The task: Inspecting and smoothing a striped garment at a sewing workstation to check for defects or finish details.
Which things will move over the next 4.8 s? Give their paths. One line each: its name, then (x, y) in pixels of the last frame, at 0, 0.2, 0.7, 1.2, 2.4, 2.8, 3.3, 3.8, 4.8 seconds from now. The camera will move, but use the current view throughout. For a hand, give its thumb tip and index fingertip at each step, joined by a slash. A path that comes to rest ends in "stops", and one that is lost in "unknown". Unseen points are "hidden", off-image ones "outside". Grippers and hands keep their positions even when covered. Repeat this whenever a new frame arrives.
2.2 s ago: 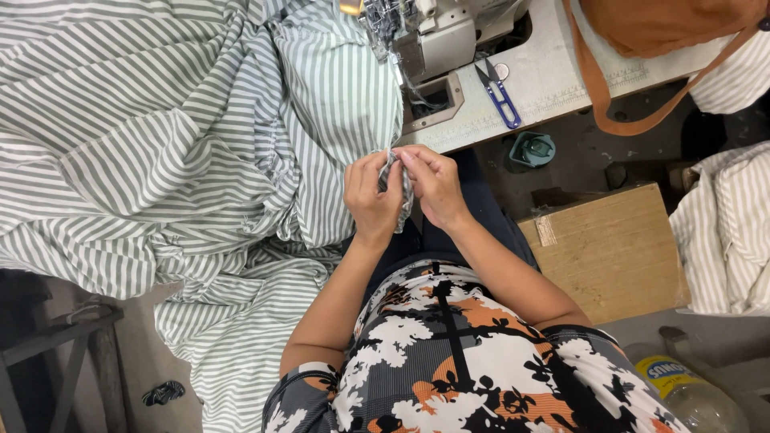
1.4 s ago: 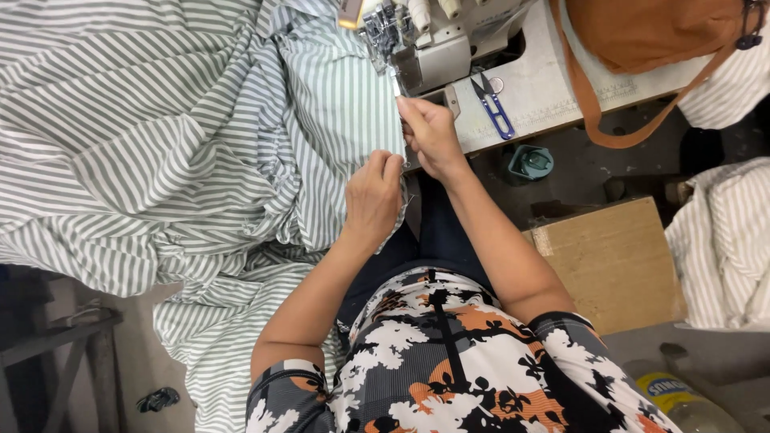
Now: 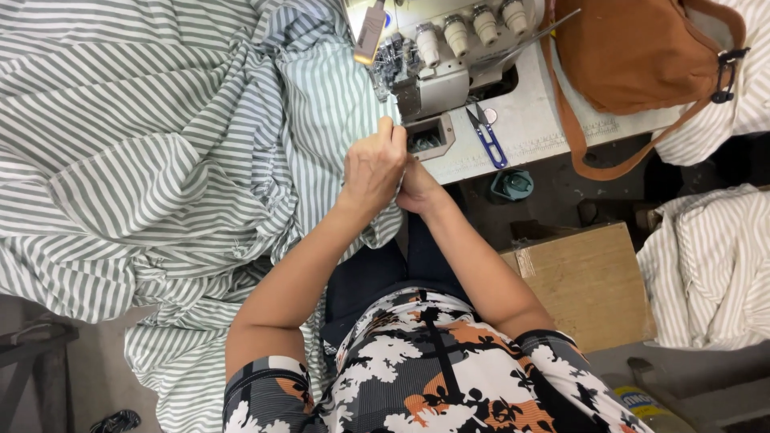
grey and white striped garment: (271, 162) (271, 158) (280, 157) (282, 157) (284, 148) (272, 156) (275, 153) (271, 154) (265, 170)
left hand: (388, 140)/(395, 146) (385, 125)/(393, 135) (388, 118)/(398, 119) (377, 113)/(389, 114) (387, 132)/(404, 109) (402, 118)/(391, 101) (380, 114)/(396, 94) (382, 111)/(399, 92) (280, 179)/(300, 164)
right hand: (405, 137)/(391, 141) (395, 142)/(382, 141) (392, 161)/(396, 147) (403, 146)/(404, 147) (403, 151)/(400, 161) (400, 136)/(395, 148) (400, 133)/(392, 143) (399, 134)/(409, 150) (384, 168)/(385, 171)

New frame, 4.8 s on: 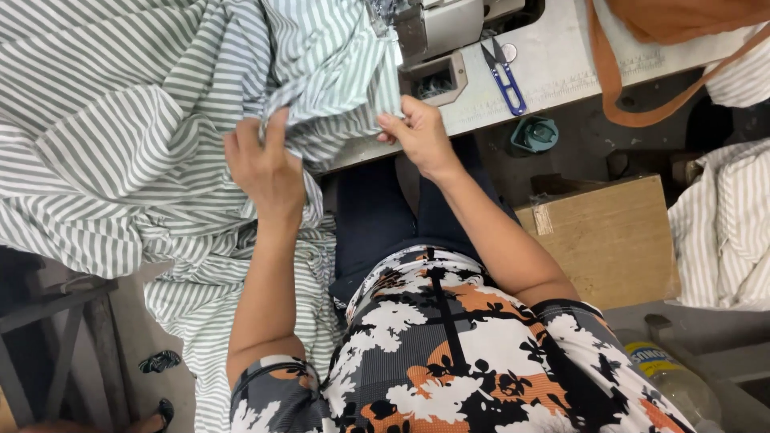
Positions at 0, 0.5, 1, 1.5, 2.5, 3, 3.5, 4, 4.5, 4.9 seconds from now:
grey and white striped garment: (247, 120) (249, 124) (257, 120) (257, 124) (244, 122) (228, 109) (225, 113) (217, 110) stops
left hand: (263, 130)/(283, 113) (363, 117)/(382, 103) (388, 114)/(403, 113) (391, 116)/(405, 111) (398, 109)/(401, 112) (391, 103)/(398, 105) (367, 48)/(376, 56) (366, 38)/(368, 42) (357, 35)/(359, 56) (347, 38)/(359, 46)
right hand: (379, 115)/(380, 119) (391, 110)/(398, 104) (403, 112)/(397, 112) (407, 113)/(400, 118) (393, 75)/(400, 96) (398, 75)/(393, 79) (405, 65)/(400, 66) (386, 35)/(377, 32) (383, 33)/(381, 41) (380, 28)/(376, 35)

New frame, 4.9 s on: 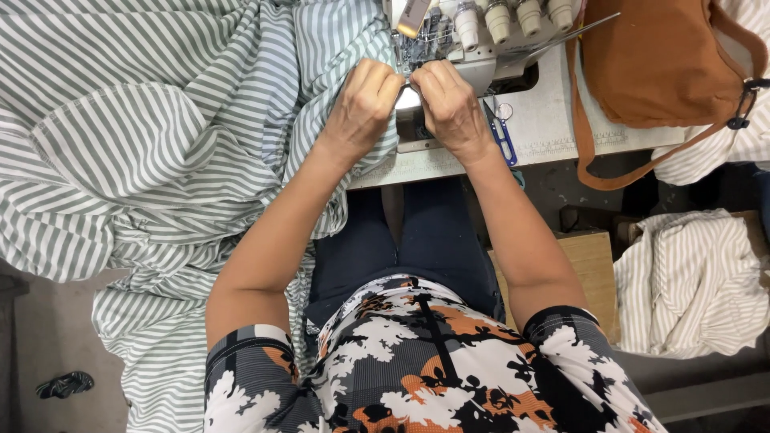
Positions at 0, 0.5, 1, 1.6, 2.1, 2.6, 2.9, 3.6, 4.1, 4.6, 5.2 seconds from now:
grey and white striped garment: (247, 126) (246, 117) (247, 115) (247, 115) (253, 118) (255, 116) (255, 117) (261, 114) (258, 114) (255, 116) (245, 115)
blue thread snips: (502, 135) (502, 135) (502, 135) (502, 135) (502, 135) (502, 135) (502, 135) (502, 135) (502, 135) (499, 116) (492, 135)
left hand: (385, 77)/(394, 86) (377, 80)/(396, 84) (390, 82)/(396, 88) (395, 82)/(398, 85) (374, 77)/(395, 76) (381, 70)/(397, 72) (375, 74)/(395, 74) (391, 74)/(401, 67) (381, 67)/(396, 70) (378, 52)/(391, 50) (358, 53)/(365, 49)
right hand: (421, 76)/(415, 80) (428, 75)/(413, 76) (444, 86)/(414, 75) (442, 87)/(413, 75) (444, 83)/(414, 71) (448, 85)/(416, 70) (450, 88)/(418, 69) (450, 97)/(417, 72) (450, 93)/(416, 72) (492, 131)/(501, 116) (488, 144)/(496, 134)

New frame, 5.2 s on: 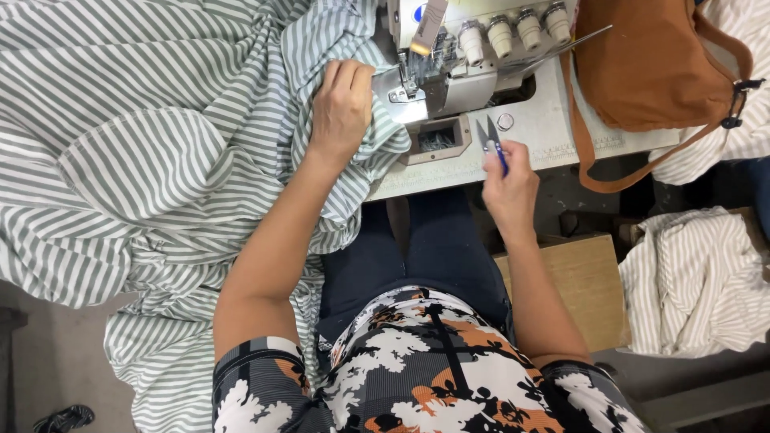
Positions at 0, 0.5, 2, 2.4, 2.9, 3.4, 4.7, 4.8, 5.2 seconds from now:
grey and white striped garment: (259, 138) (245, 151) (274, 275) (267, 288) (259, 260) (258, 229) (261, 240) (266, 239) (320, 267)
blue thread snips: (494, 147) hidden (508, 139) stops
left hand: (364, 76)/(371, 72) (347, 76)/(354, 91) (242, 423)/(233, 425) (134, 390)/(135, 390) (112, 252)/(108, 275) (358, 231)/(363, 224) (249, 286)/(196, 276) (225, 306)/(161, 297) (324, 405)/(313, 400)
right hand: (491, 155)/(498, 146) (396, 98)/(405, 82) (382, 181)/(375, 184) (386, 217)/(383, 219) (381, 224)/(379, 226) (372, 222)/(368, 225) (380, 222)/(376, 224) (392, 215)/(382, 217) (452, 269)/(438, 272)

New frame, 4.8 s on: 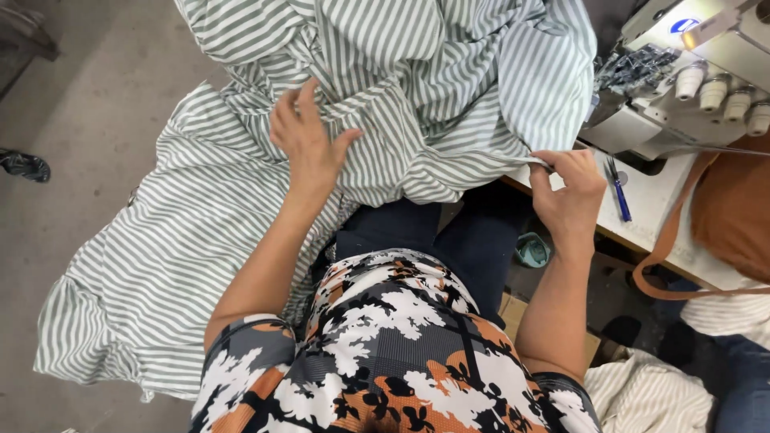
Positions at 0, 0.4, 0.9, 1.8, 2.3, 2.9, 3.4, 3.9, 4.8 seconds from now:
grey and white striped garment: (421, 108) (491, 150) (466, 164) (527, 197) (344, 246) (68, 320) (194, 239) (236, 185) (236, 185)
left hand: (361, 130)/(314, 84) (381, 267)/(365, 260) (391, 173)/(411, 173) (418, 218)/(408, 199) unknown
right hand: (542, 162)/(532, 158) (605, 219)/(592, 213) (650, 168)/(638, 196) outside/(761, 229) unknown

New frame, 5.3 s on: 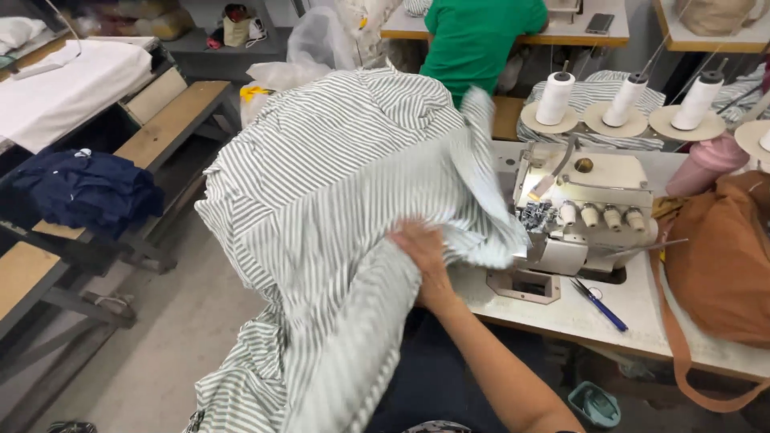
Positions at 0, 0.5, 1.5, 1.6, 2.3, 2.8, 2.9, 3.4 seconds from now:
grey and white striped garment: (367, 253) (389, 342) (423, 320) (435, 332) (443, 383) (450, 386) (448, 381) (448, 372)
right hand: (394, 269)/(394, 245) (552, 349)/(531, 321) (470, 373)/(477, 369) (519, 376)/(527, 382) (543, 379)/(551, 367) (461, 354)/(454, 359) (451, 351)/(453, 362) (425, 349)/(431, 337)

